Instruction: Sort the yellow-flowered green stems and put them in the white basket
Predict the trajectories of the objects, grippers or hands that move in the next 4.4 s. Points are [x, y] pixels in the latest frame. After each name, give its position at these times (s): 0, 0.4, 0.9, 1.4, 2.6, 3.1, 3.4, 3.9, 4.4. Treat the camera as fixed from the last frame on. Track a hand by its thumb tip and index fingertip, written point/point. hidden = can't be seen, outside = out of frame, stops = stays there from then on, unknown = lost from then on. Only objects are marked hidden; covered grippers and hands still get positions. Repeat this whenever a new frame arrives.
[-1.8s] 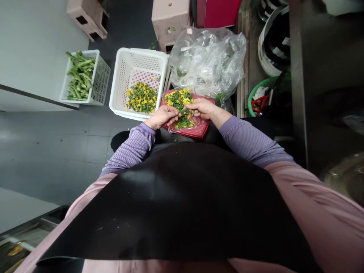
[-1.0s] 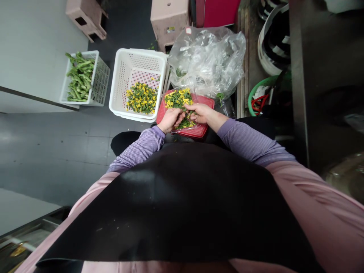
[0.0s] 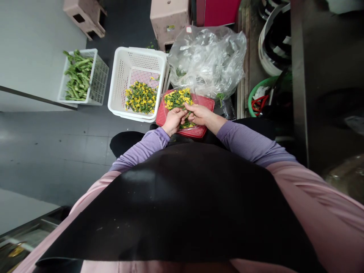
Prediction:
bunch of yellow-flowered green stems: [188, 114] [190, 114] [188, 115] [200, 92] [197, 102] [193, 109] [193, 105] [197, 103] [193, 108]
left hand: [189, 109]/[183, 114] [190, 113]/[190, 119] [187, 117]/[183, 122] [186, 113]/[185, 115] [179, 101]/[181, 100] [184, 110]/[185, 111] [184, 110]/[184, 113] [183, 106]/[183, 107] [184, 103]/[185, 106]
right hand: [182, 103]/[186, 107] [182, 102]/[185, 105] [178, 105]/[183, 107] [194, 86]/[197, 90] [191, 93]/[193, 97] [185, 103]/[190, 105] [188, 97]/[191, 100] [191, 100]/[194, 99] [180, 107]/[186, 108]

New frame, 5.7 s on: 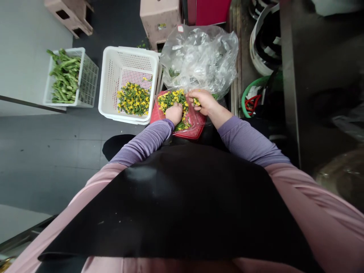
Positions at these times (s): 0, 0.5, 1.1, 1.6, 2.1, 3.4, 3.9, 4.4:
bunch of yellow-flowered green stems: [196, 102] [191, 106] [184, 106] [184, 109] [185, 110] [197, 98] [188, 110] [188, 106]
right hand: [184, 96]/[188, 96] [181, 105]/[186, 103] [178, 112]/[181, 109] [182, 114]/[181, 111] [178, 114]/[181, 109] [187, 94]/[192, 94] [179, 104]/[184, 104] [176, 99]/[182, 101]

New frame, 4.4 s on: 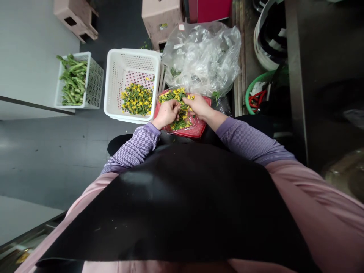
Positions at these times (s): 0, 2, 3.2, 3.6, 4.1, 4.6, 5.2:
bunch of yellow-flowered green stems: [189, 104] hidden [188, 108] [185, 111] [185, 110] [188, 109] [192, 103]

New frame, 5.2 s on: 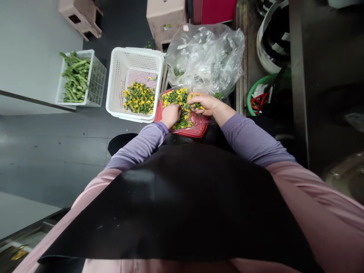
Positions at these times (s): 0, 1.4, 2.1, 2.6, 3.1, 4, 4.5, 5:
bunch of yellow-flowered green stems: [195, 103] [192, 104] [190, 111] [187, 106] [186, 106] [193, 104] [192, 105] [196, 99]
left hand: [181, 111]/[181, 112] [177, 103]/[176, 107] [181, 112]/[178, 114] [181, 108]/[179, 110] [180, 107]/[178, 109] [179, 115]/[180, 115] [179, 113]/[181, 112] [175, 118]/[178, 116]
right hand: [185, 105]/[190, 100] [184, 106]/[181, 101] [179, 112]/[182, 109] [183, 110]/[183, 107] [181, 110]/[181, 106] [183, 106]/[187, 101] [185, 107]/[187, 104] [184, 98]/[188, 96]

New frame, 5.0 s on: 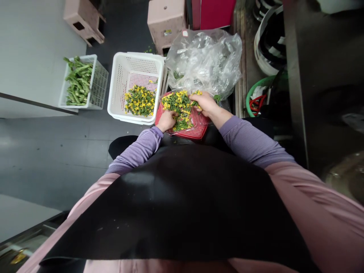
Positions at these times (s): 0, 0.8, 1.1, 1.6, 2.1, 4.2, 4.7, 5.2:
bunch of yellow-flowered green stems: [196, 101] [190, 110] [193, 104] [196, 103] [192, 105] [201, 95] [199, 96] [194, 107]
left hand: [175, 119]/[178, 118] [182, 109]/[180, 110] [183, 111]/[183, 112] [177, 116]/[178, 115] [182, 111]/[184, 111] unknown
right hand: [183, 100]/[187, 97] [179, 107]/[184, 104] [182, 101]/[188, 100] [186, 98]/[190, 98] [182, 105]/[185, 103] [189, 87]/[195, 89] [189, 89]/[195, 91] [185, 107]/[188, 105]

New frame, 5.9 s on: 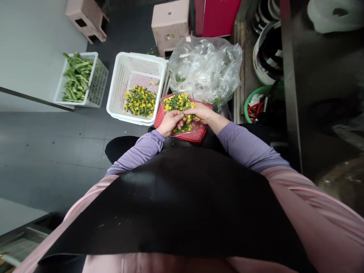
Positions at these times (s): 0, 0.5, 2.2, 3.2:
bunch of yellow-flowered green stems: [191, 117] [190, 115] hidden [197, 107]
left hand: [188, 114]/[184, 117] [182, 112]/[178, 114] [180, 118]/[180, 120] [184, 122]/[182, 122]

